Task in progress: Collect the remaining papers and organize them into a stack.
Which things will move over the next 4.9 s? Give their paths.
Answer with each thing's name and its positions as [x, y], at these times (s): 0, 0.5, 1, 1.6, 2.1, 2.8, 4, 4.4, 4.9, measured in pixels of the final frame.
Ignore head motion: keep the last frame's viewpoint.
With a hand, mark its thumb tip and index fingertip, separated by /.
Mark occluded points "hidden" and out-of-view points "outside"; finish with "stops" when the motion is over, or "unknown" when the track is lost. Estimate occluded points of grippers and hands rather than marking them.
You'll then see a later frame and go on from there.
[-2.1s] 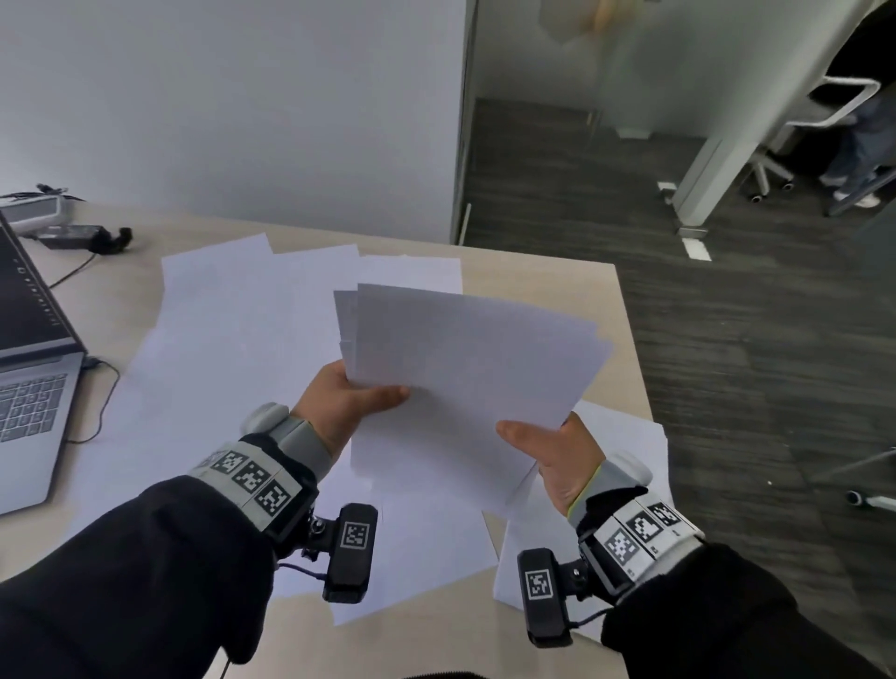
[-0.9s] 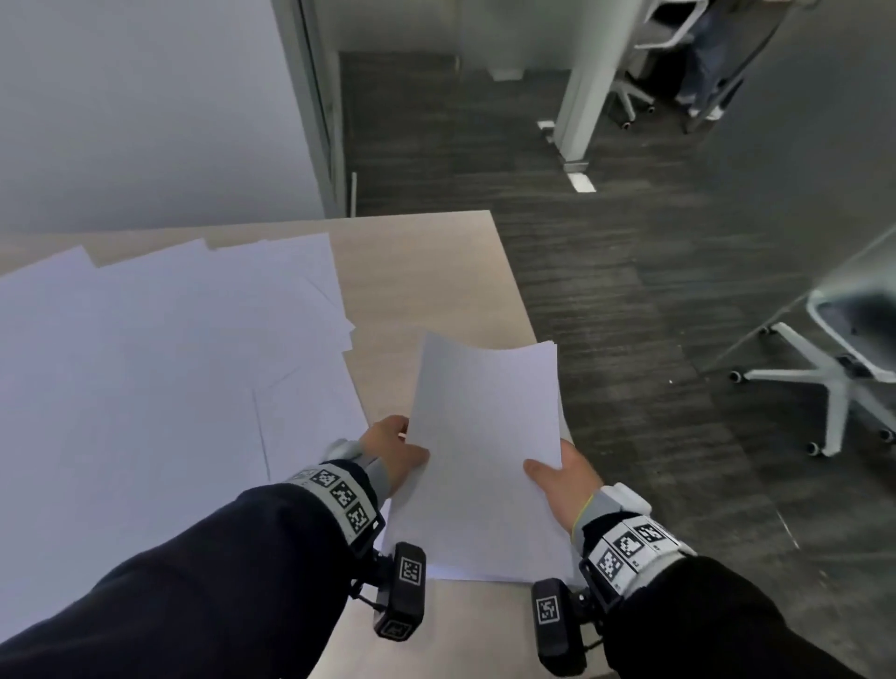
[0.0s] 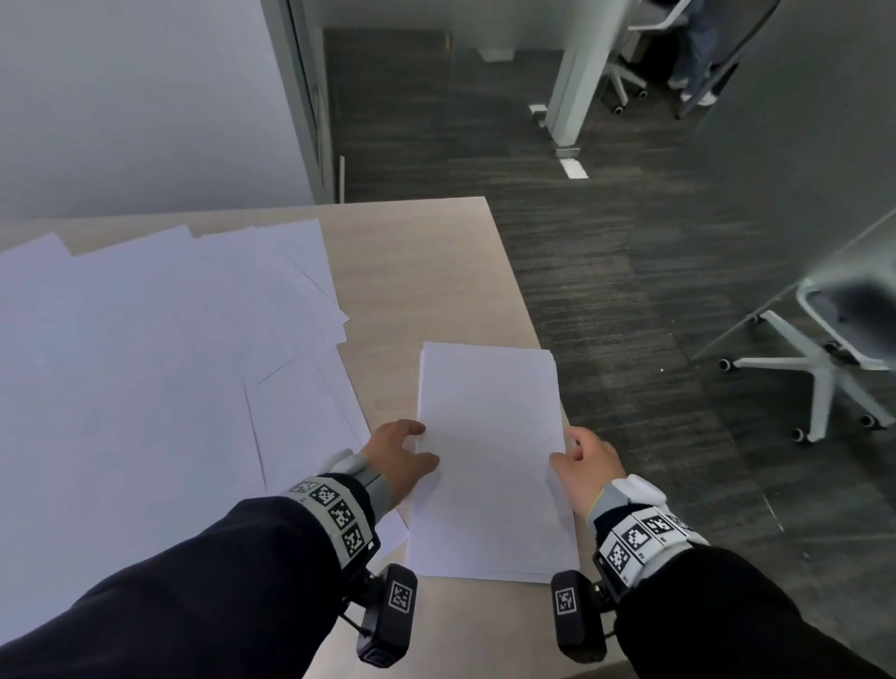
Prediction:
bunch of white paper sheets: [490, 459] [487, 417] stops
bunch of white paper sheets: hidden [195, 479] [155, 507] [158, 482] [91, 501] [72, 497] [192, 487] [204, 501] [137, 421]
left hand: [430, 454]/[420, 426] [168, 483]/[133, 455] [109, 555]/[58, 493] [82, 516]/[52, 460] outside [4, 486]/[3, 491] [91, 471]/[99, 459] [109, 456]/[118, 455] [2, 409]/[35, 382]
right hand: [557, 455]/[557, 437] [365, 437]/[360, 436] [233, 443]/[244, 428] [221, 473]/[214, 474] [165, 468]/[174, 469] [155, 461]/[161, 468] [266, 448]/[313, 424] [264, 450]/[274, 455] [206, 435]/[208, 434]

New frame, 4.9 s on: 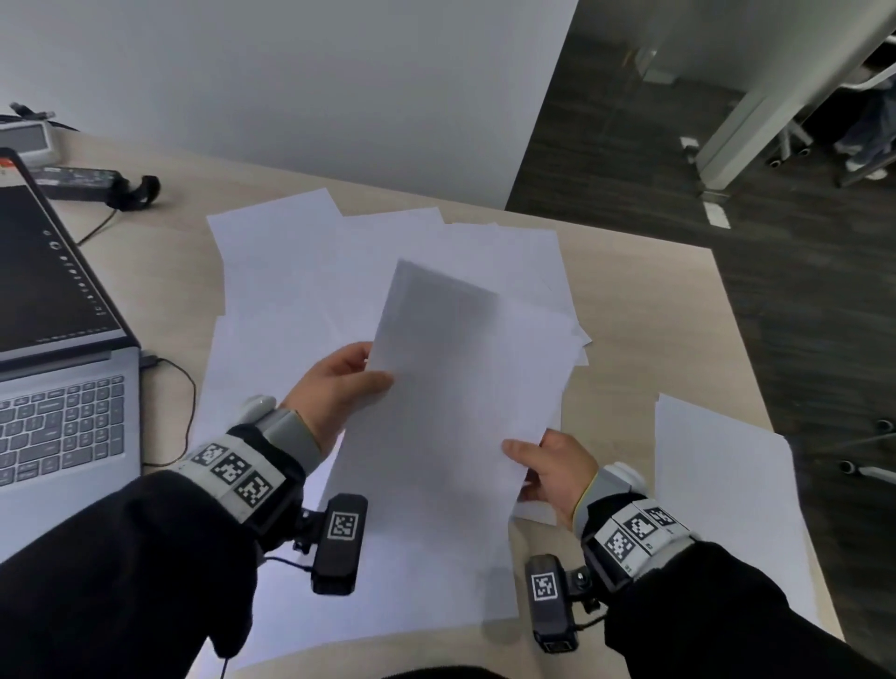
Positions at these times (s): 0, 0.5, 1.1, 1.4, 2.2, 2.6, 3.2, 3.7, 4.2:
bunch of white paper sheets: [451, 413] [469, 367] [382, 362] [391, 371] [384, 384] [393, 389] [507, 419] [592, 450] [620, 484]
left hand: [389, 384]/[400, 361] [404, 382]/[410, 356] [348, 390]/[346, 386] [356, 391]/[351, 387] [346, 347]/[346, 378] [363, 408]/[359, 401] [457, 427]/[449, 416] [537, 578]/[467, 474] [489, 542]/[430, 476]
right hand: [503, 443]/[497, 441] [504, 403]/[502, 395] [506, 375]/[511, 362] [489, 377]/[514, 329] [436, 419]/[446, 383] [419, 470]/[425, 415] [560, 478]/[554, 462] [649, 503]/[643, 489] [671, 531]/[663, 510]

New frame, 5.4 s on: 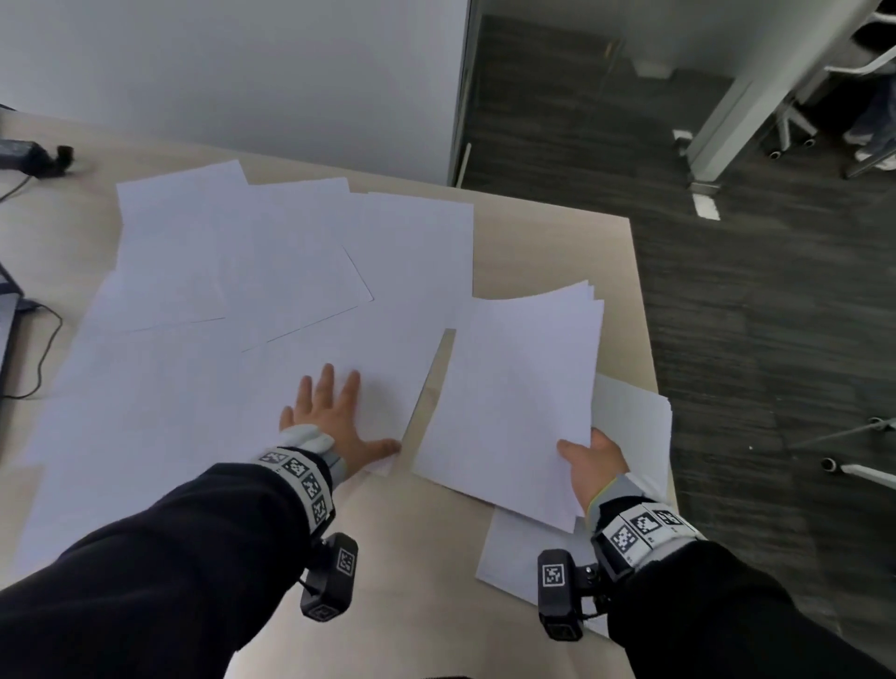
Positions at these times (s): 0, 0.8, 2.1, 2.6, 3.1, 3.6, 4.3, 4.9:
bunch of white paper sheets: [515, 403] [510, 405] [639, 454] [604, 484] [587, 499] [583, 492] [590, 437] [590, 437]
bunch of white paper sheets: hidden hidden hidden hidden hidden hidden [347, 362] [327, 362]
left hand: [399, 442]/[352, 369] [466, 430]/[438, 385] [560, 425]/[579, 394] [544, 453]/[548, 434] [520, 468]/[505, 437] [531, 486]/[540, 474] [306, 385]/[302, 362] [269, 371]/[273, 319]
right hand: [559, 446]/[554, 434] [526, 446]/[524, 422] [664, 503]/[673, 496] [691, 529]/[682, 513] [671, 549]/[669, 536] [653, 532]/[649, 516] [473, 410]/[467, 402] [377, 350]/[385, 339]

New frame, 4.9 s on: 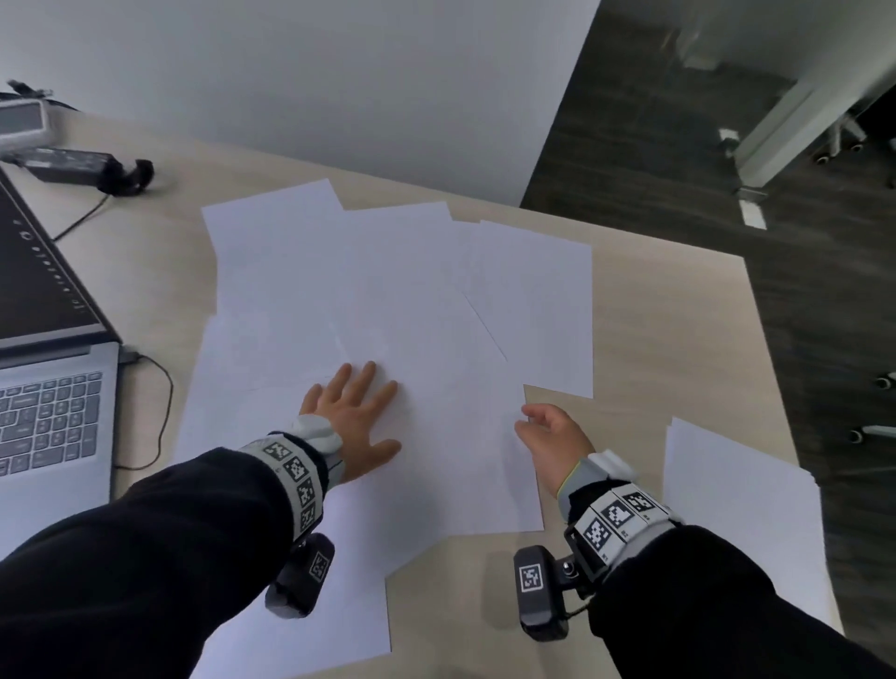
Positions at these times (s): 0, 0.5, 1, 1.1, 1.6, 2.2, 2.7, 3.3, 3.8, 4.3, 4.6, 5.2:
bunch of white paper sheets: [455, 427] [457, 431] [509, 455] [515, 462] [567, 450] [522, 456] [501, 485] [527, 465] [510, 430] [579, 410] [506, 449] [487, 455]
left hand: [398, 440]/[393, 377] [374, 522]/[407, 468] [351, 530]/[342, 424] [350, 527]/[342, 421] [346, 510]/[339, 419] [369, 541]/[378, 445] [411, 547]/[439, 469] [356, 376]/[293, 318] [321, 363]/[271, 323] [325, 370]/[257, 329] [317, 367]/[262, 332] [298, 358]/[290, 372]
right hand: [520, 423]/[520, 405] [511, 416]/[515, 413] [562, 461]/[559, 454] [570, 470]/[568, 463] [631, 474]/[622, 461] [559, 476]/[553, 460] [551, 504]/[546, 488] [580, 487]/[576, 479] [558, 458]/[554, 447] [609, 448]/[606, 445] [556, 471]/[550, 459] [540, 467]/[536, 454]

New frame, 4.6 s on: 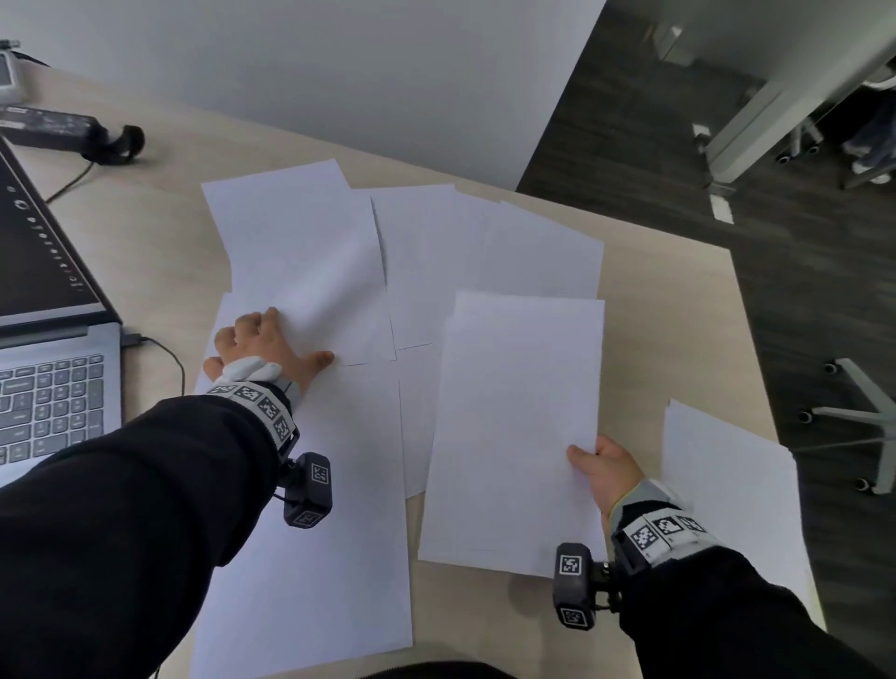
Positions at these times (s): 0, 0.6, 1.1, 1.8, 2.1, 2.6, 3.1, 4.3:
bunch of white paper sheets: [515, 431] [497, 437] [482, 445] [528, 448] [544, 476] [521, 509] [558, 458] [640, 455]
left hand: [332, 350]/[272, 314] [317, 341]/[305, 356] [441, 490]/[421, 453] [423, 638]/[392, 494] [405, 556]/[371, 522] [593, 599]/[527, 497] [527, 487]/[452, 437] [587, 478]/[603, 488]
right hand: [567, 451]/[561, 440] [552, 448]/[548, 435] [527, 433]/[525, 441] [580, 478]/[574, 462] [604, 510]/[597, 495] [600, 489]/[578, 495] [645, 510]/[644, 494] [725, 520]/[725, 511]

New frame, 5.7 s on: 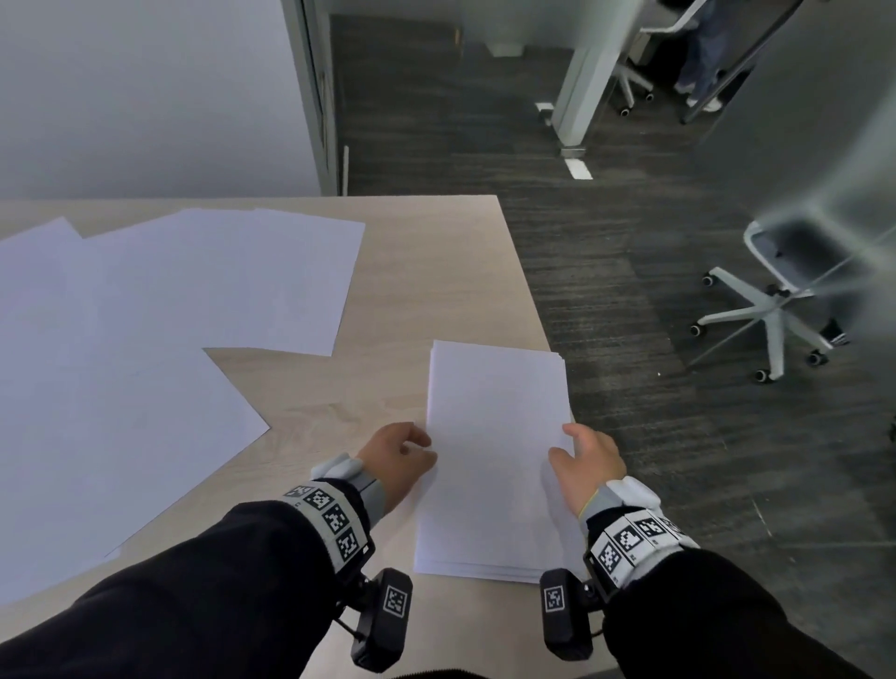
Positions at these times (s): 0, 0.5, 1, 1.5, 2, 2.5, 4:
bunch of white paper sheets: [496, 459] [505, 391] stops
bunch of white paper sheets: [105, 448] [105, 448] [143, 460] [151, 443] [154, 425] [122, 389] [202, 436]
left hand: [428, 452]/[429, 445] [118, 467]/[91, 442] outside outside outside/[17, 440] outside [32, 434]/[66, 423]
right hand: [557, 450]/[562, 428] [350, 410]/[344, 399] [190, 435]/[189, 421] [154, 449]/[155, 440] [168, 400]/[170, 408] [213, 326]/[244, 299] [186, 374]/[189, 367]

